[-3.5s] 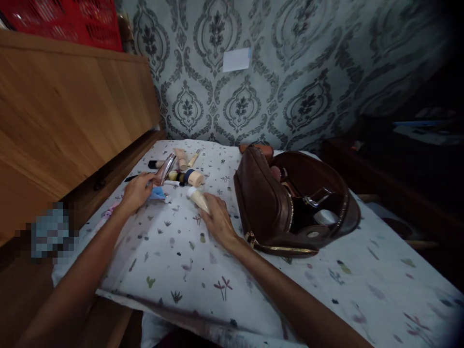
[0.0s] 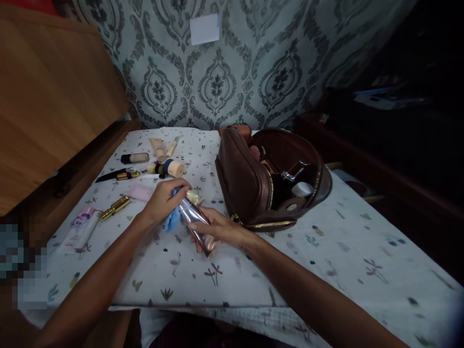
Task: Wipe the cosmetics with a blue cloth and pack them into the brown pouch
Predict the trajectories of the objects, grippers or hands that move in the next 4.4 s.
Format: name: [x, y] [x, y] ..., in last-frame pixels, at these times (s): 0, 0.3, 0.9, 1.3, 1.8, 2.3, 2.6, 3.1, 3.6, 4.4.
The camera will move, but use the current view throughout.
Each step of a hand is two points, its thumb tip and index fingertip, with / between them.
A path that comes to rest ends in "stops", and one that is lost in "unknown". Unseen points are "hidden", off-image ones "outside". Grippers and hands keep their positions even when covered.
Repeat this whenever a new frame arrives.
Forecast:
blue cloth: [173, 217] [167, 225] [158, 209] [174, 181] [172, 189] [174, 197] [171, 193] [169, 190] [168, 190] [168, 195]
metallic rose-gold tube: [197, 224] [195, 232] [188, 223] [194, 219] [195, 219] [200, 218] [198, 233] [195, 234] [194, 222] [191, 230]
left hand: [188, 186]/[190, 193] [185, 191]/[187, 197] [178, 179]/[177, 188] [166, 179]/[169, 171] [175, 177]/[169, 186] [181, 188]/[188, 190] [183, 186]/[181, 201] [183, 184]/[180, 197] [182, 184]/[182, 193] [179, 180]/[181, 189]
right hand: [189, 226]/[192, 223] [183, 235]/[192, 229] [183, 232]/[183, 222] [189, 222]/[187, 214] [193, 217]/[187, 213] [200, 209]/[191, 222] [183, 230]/[189, 228] [184, 227]/[184, 218] [185, 224]/[186, 209] [189, 218]/[185, 209]

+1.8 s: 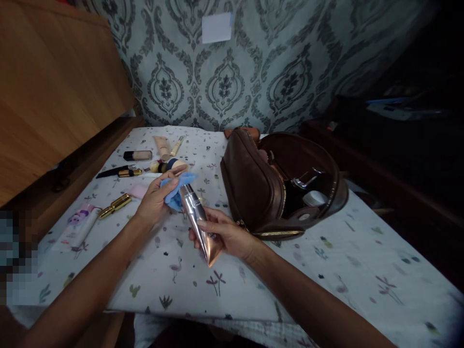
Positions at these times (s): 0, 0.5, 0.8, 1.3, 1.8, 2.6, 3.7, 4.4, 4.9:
blue cloth: [177, 190] [179, 199] [176, 195] [173, 191] [173, 191] [172, 196] [187, 197] [171, 216] [153, 181]
metallic rose-gold tube: [200, 223] [206, 223] [203, 239] [199, 240] [198, 226] [195, 235] [184, 235] [200, 219] [185, 195]
left hand: [181, 178]/[173, 187] [188, 189]/[193, 192] [189, 188]/[185, 203] [189, 186]/[185, 199] [187, 186]/[186, 195] [185, 181]/[185, 190] [197, 194]/[202, 195] [185, 210]/[185, 211] [166, 172]/[164, 172]
right hand: [198, 222]/[191, 216] [207, 214]/[195, 226] [188, 235]/[193, 233] [189, 232]/[187, 221] [190, 229]/[190, 212] [194, 223]/[189, 212] [200, 212]/[198, 207] [220, 203]/[220, 192] [208, 210]/[211, 190]

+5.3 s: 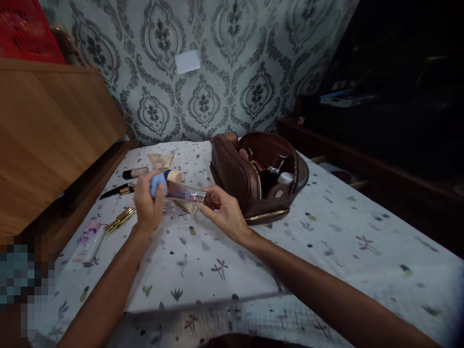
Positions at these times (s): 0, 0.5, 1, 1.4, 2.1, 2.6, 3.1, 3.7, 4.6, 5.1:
blue cloth: [157, 184] [164, 185] [189, 210] [175, 207] [167, 214] [184, 213] [216, 199] [239, 181] stops
metallic rose-gold tube: [184, 193] [187, 186] [183, 186] [172, 190] [172, 200] [183, 186] [262, 185] [356, 126] hidden hidden
left hand: [164, 184]/[161, 174] [165, 183]/[166, 176] [185, 188]/[193, 188] [155, 177]/[172, 180] [152, 178]/[166, 188] [195, 198]/[184, 183] [240, 215]/[228, 186] [248, 177]/[254, 169] stops
right hand: [197, 205]/[200, 194] [200, 198]/[206, 189] [195, 209]/[199, 196] [189, 209]/[194, 208] [184, 223]/[188, 225] [196, 211]/[207, 208] [290, 165]/[279, 174] [373, 108]/[365, 122] [245, 157]/[234, 149] [247, 160]/[238, 157]

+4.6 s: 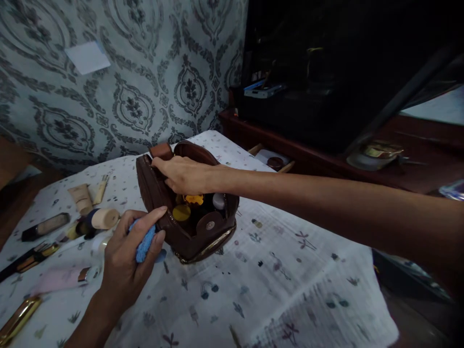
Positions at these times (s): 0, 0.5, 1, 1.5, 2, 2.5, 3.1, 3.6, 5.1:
right hand: [170, 182]/[157, 174] [171, 186]/[162, 184] [159, 175]/[159, 168] [189, 164]/[183, 174] [176, 173]/[175, 182] [173, 173]/[177, 184] [173, 171]/[171, 177] [172, 171]/[169, 178] [172, 191]/[170, 188]

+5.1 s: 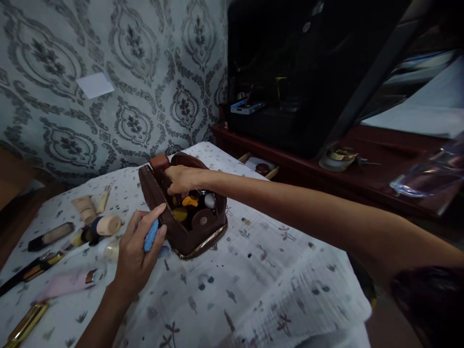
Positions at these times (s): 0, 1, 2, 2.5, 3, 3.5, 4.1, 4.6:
right hand: [172, 194]/[170, 192] [173, 165]/[171, 176] [166, 164]/[158, 162] [171, 175]/[160, 170] [162, 165]/[165, 170] [162, 168]/[167, 170] [170, 172]/[166, 170] [181, 180]/[174, 182]

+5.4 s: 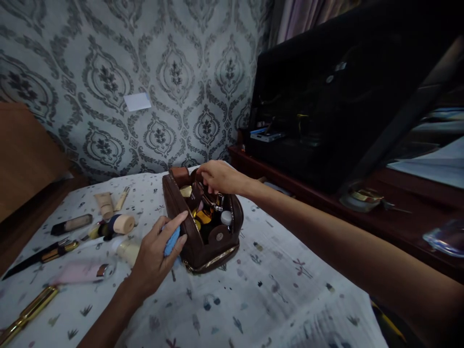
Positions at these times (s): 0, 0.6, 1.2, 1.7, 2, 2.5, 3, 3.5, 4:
blue cloth: [171, 241] [155, 252] [167, 266] [161, 266] [128, 249] [93, 273] [90, 274] [113, 307] [126, 252]
pale pink tube with silver cap: [81, 273] [81, 273] [81, 273] [81, 273] [81, 273] [106, 269] [105, 265] [135, 299] [123, 284]
left hand: [182, 233]/[187, 212] [164, 248]/[164, 236] [171, 261]/[176, 252] [166, 260]/[169, 254] [127, 244]/[130, 239] [110, 271]/[109, 263] [110, 266]/[104, 264] [117, 310]/[138, 284] [130, 251]/[137, 251]
right hand: [204, 175]/[196, 181] [210, 313]/[207, 315] [158, 320]/[166, 320] [163, 322]/[167, 336] [134, 308]/[141, 322] [123, 295]/[130, 299] [135, 285]/[130, 278] [125, 303]/[133, 289] unknown

